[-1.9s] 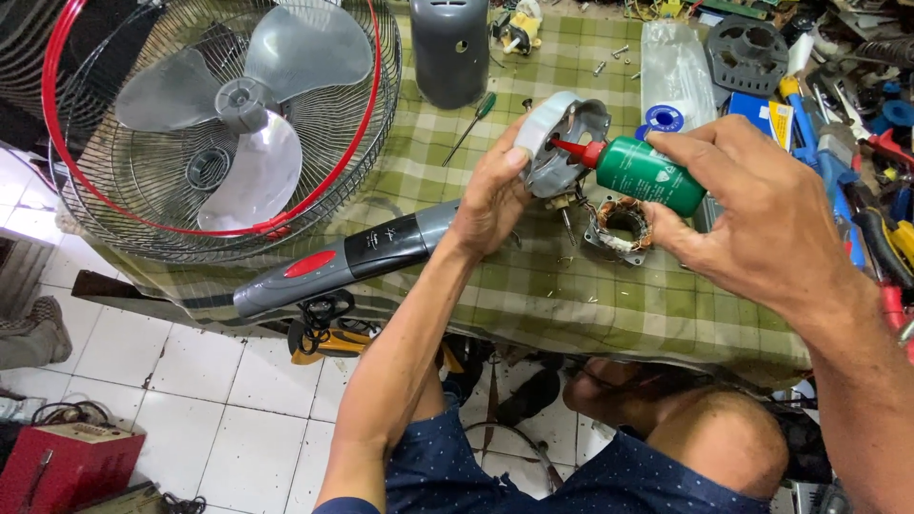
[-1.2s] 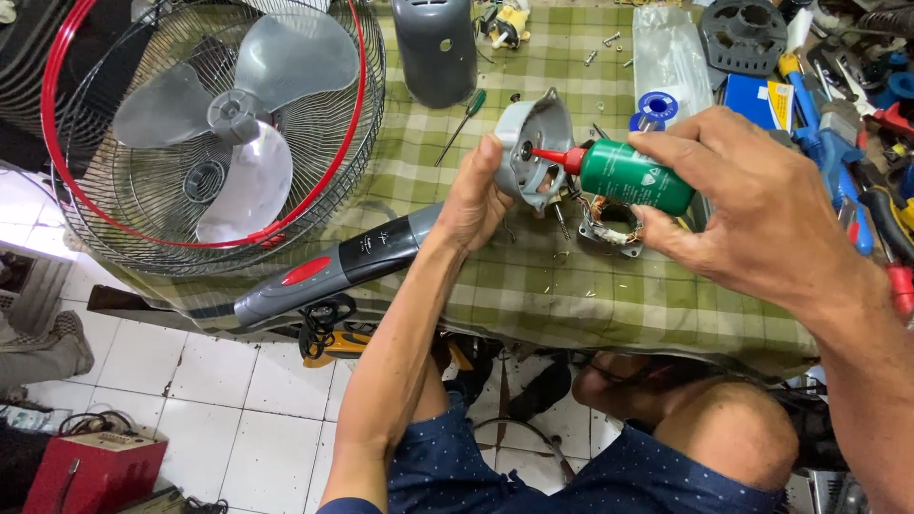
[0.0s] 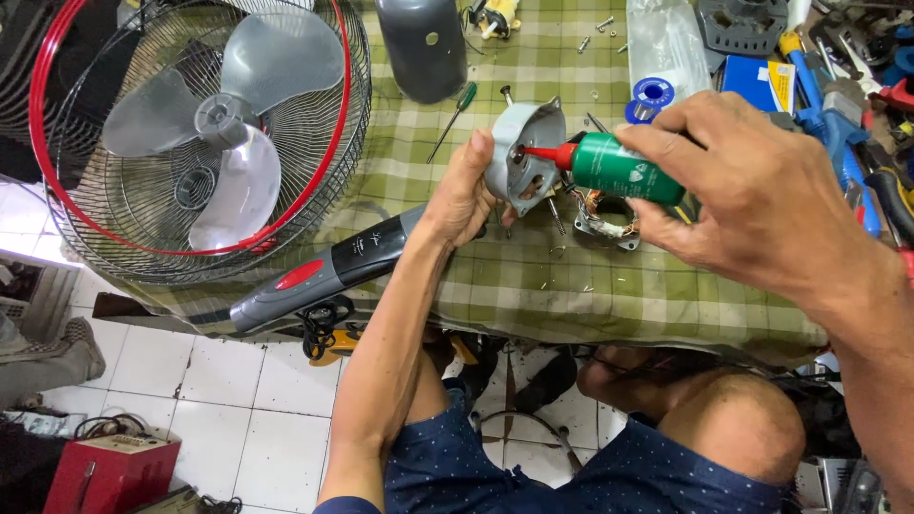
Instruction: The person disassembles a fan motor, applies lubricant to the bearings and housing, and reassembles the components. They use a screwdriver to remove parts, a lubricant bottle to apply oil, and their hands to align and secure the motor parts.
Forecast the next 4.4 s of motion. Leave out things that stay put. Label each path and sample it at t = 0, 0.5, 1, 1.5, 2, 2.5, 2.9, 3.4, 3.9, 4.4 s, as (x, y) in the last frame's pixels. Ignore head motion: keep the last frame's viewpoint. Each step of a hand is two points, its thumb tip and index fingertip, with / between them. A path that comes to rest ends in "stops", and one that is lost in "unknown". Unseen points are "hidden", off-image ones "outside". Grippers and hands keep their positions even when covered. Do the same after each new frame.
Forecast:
gray metal motor end cover: (524, 154) (533, 158) (546, 154) (566, 179) (547, 169) (544, 172) stops
green oil bottle with red nozzle: (618, 168) (646, 174) (621, 171) (646, 161) (646, 204) (632, 196) (637, 190) (630, 191) stops
left hand: (483, 138)/(531, 137) (515, 201)/(525, 86) (534, 210)/(525, 103) (553, 227)/(563, 111) (532, 227)/(540, 110) (531, 231)/(542, 115) (528, 228)/(538, 110) stops
right hand: (641, 200)/(626, 131) (657, 213)/(658, 133) (644, 202)/(631, 157) (664, 199)/(663, 141) (656, 239)/(656, 169) (648, 230)/(645, 159) (653, 225)/(654, 152) (646, 223)/(639, 157) (651, 224)/(650, 151) (647, 219)/(636, 154)

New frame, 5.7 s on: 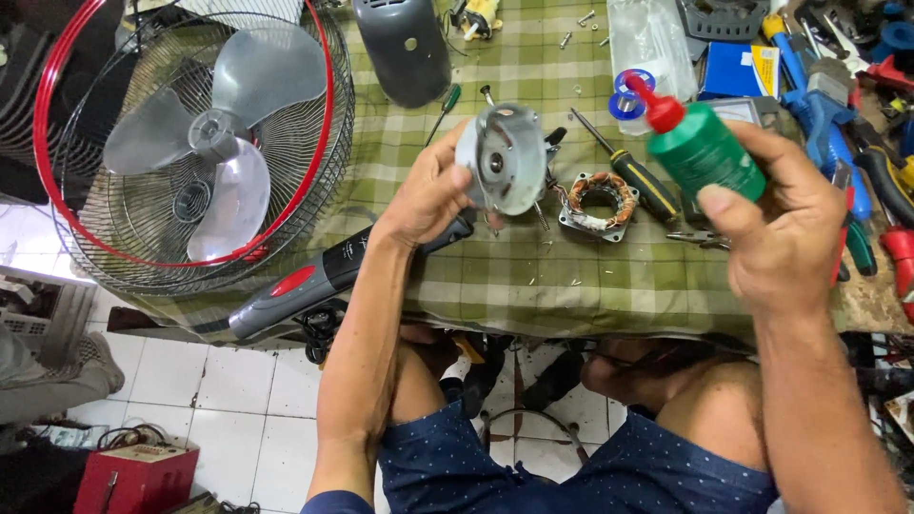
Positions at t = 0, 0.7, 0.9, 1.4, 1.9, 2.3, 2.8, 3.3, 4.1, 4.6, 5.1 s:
gray metal motor end cover: (501, 158) (478, 137) (493, 144) (533, 153) (539, 178) (536, 186) (519, 173) (463, 144) (419, 200) (474, 330) (492, 362)
green oil bottle with red nozzle: (700, 151) (670, 180) (635, 195) (608, 186) (603, 188) (605, 190) (725, 152) (672, 77) (537, 70) hidden hidden
screwdriver with black and yellow handle: (633, 171) (633, 171) (633, 171) (633, 171) (633, 171) (633, 171) (633, 171) (633, 171) (633, 171) (613, 263) (590, 372)
left hand: (472, 175)/(507, 127) (456, 78)/(511, 125) (467, 109)/(511, 112) (516, 205)/(519, 99) (513, 220)/(525, 133) (517, 233)/(522, 116) (514, 234)/(507, 119) (476, 204)/(441, 99) (435, 254)/(396, 154) (480, 380)/(462, 288) (490, 403)/(493, 321)
right hand: (708, 188)/(725, 126) (679, 220)/(691, 169) (642, 235)/(655, 182) (625, 229)/(605, 184) (618, 226)/(612, 174) (620, 227)/(621, 177) (722, 204)/(742, 149) (643, 112)/(672, 51) (597, 95)/(596, 96) (660, 144)/(672, 148) (601, 373)/(568, 349)

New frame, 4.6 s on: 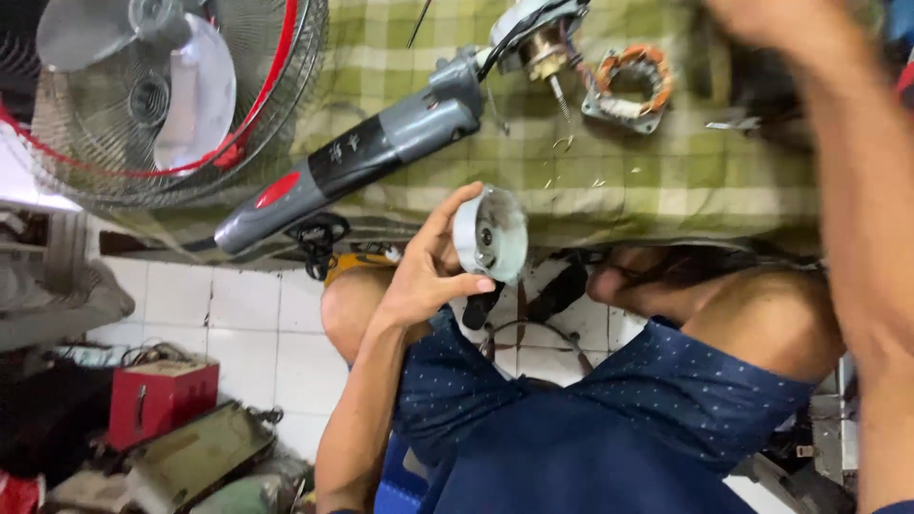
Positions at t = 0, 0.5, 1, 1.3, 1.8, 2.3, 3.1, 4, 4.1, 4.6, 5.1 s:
gray metal motor end cover: (490, 234) (509, 270) (510, 276) (511, 273) (506, 270) (506, 264) (495, 259) (500, 262) (500, 265) (495, 255) (496, 255)
screwdriver with black and yellow handle: (649, 149) (619, 269) (606, 258) (603, 260) (600, 260) (605, 256) (615, 258) (611, 266) (615, 259) (621, 247) (618, 257)
left hand: (497, 288)/(476, 188) (508, 312)/(509, 226) (510, 317)/(512, 229) (509, 312)/(513, 227) (504, 310)/(510, 226) (501, 302)/(505, 220) (484, 298)/(487, 212) (493, 294)/(496, 217) (492, 292)/(497, 219) (475, 270)/(485, 215) (481, 261)/(502, 231)
right hand: (713, 7)/(727, 13) (627, 279)/(592, 254) (615, 253)/(580, 243) (605, 251)/(577, 243) (618, 253)/(573, 242) (607, 250)/(571, 235) (616, 260)/(588, 254) (593, 263)/(568, 258) (605, 257)/(576, 251) (615, 242)/(573, 233) (607, 256)/(576, 252)

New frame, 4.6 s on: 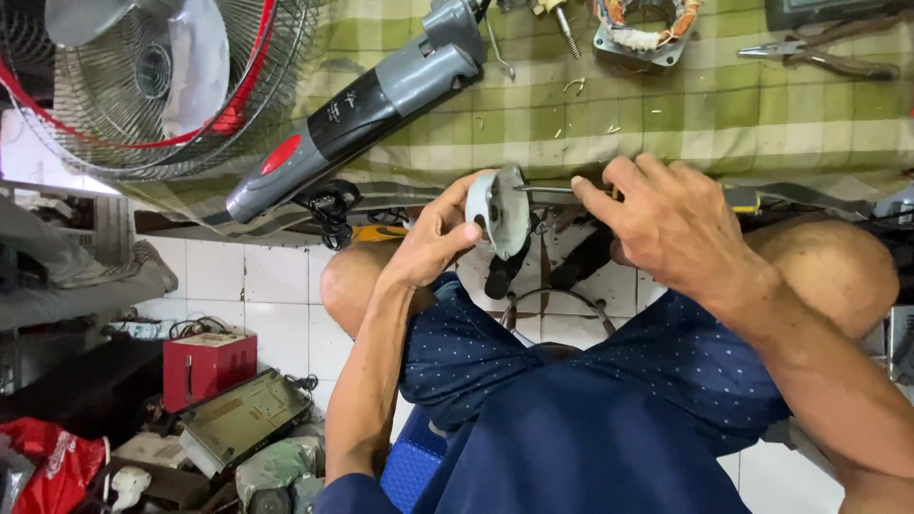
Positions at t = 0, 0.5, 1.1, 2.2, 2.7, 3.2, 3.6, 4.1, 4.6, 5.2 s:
gray metal motor end cover: (498, 211) (499, 210) (501, 215) (486, 215) (497, 217) (488, 225) (512, 224) (507, 226) (499, 215) (494, 208)
screwdriver with black and yellow handle: (636, 196) (632, 208) (627, 204) (664, 223) (631, 224) (659, 210) (582, 203) (596, 203) (636, 242) (629, 245)
left hand: (477, 226)/(488, 169) (481, 216)/(506, 185) (485, 219)/(506, 188) (463, 256)/(480, 166) (485, 264)/(490, 172) (478, 274)/(472, 189) (498, 278)/(491, 181) (472, 233)/(500, 166) (474, 245)/(483, 168) (467, 240)/(470, 165)
right hand: (627, 189)/(582, 183) (619, 207)/(586, 204) (625, 223)/(575, 189) (723, 228)/(646, 204) (633, 223)/(554, 202) (632, 217)/(625, 205) (552, 208)/(554, 203) (579, 206)/(576, 193) (599, 228)/(601, 240) (599, 232)/(589, 228)

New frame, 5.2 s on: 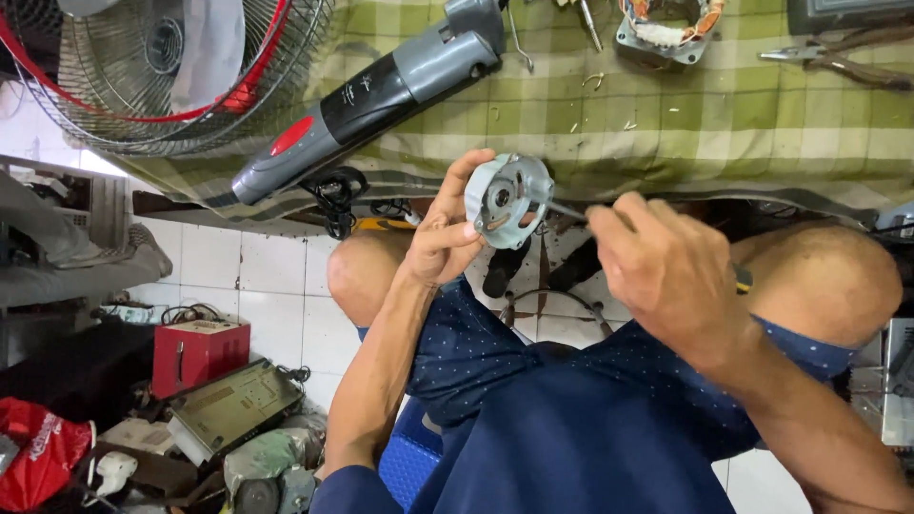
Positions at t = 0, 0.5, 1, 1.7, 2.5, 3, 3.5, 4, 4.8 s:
gray metal motor end cover: (508, 200) (506, 198) (504, 194) (506, 194) (506, 183) stops
screwdriver with black and yellow handle: (643, 243) (637, 249) (619, 255) (629, 228) (633, 242) (625, 228) (630, 234) (620, 252) (617, 249)
left hand: (479, 231)/(486, 155) (469, 221)/(480, 152) (465, 212)/(479, 151) (465, 200)/(489, 147) (460, 172)/(499, 126) (465, 176)/(503, 128) (459, 176)/(495, 126) (465, 175)/(498, 127) (463, 169)/(499, 129)
right hand: (613, 229)/(603, 224) (600, 237)/(593, 239) (590, 243)/(587, 251) (605, 211)/(594, 214) (593, 230)/(586, 228) (593, 221)/(590, 219) (605, 218)/(601, 222) (582, 237)/(575, 237) (574, 234)/(573, 241)

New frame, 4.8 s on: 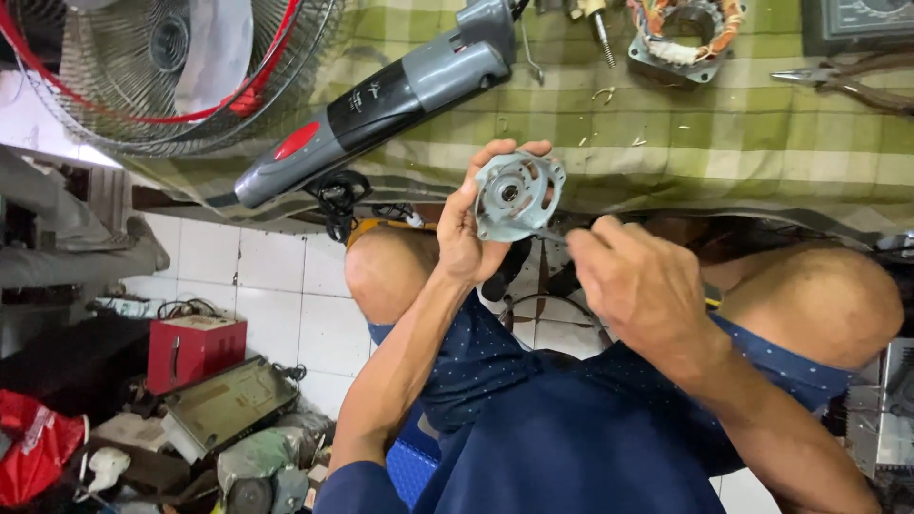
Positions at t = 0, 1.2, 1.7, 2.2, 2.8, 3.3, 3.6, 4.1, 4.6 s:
gray metal motor end cover: (517, 196) (518, 202) (519, 204) (524, 237) (521, 195) stops
screwdriver with black and yellow handle: (626, 266) (627, 262) (642, 248) (732, 276) (678, 257) (659, 242) (655, 259) (642, 265) (647, 273)
left hand: (472, 180)/(510, 141) (477, 193)/(513, 151) (477, 192)/(514, 152) (453, 238)/(514, 181) (466, 170)/(518, 144) (472, 174)/(520, 146) (477, 177)/(518, 141) (471, 171)/(510, 144) (466, 168)/(516, 141)
right hand: (582, 249)/(581, 256) (593, 259)/(585, 258) (610, 238)/(604, 236) (715, 266)/(702, 243) (638, 240)/(632, 228) (615, 221)/(622, 232) (615, 240)/(620, 246) (600, 249)/(606, 247) (594, 255)/(598, 256)

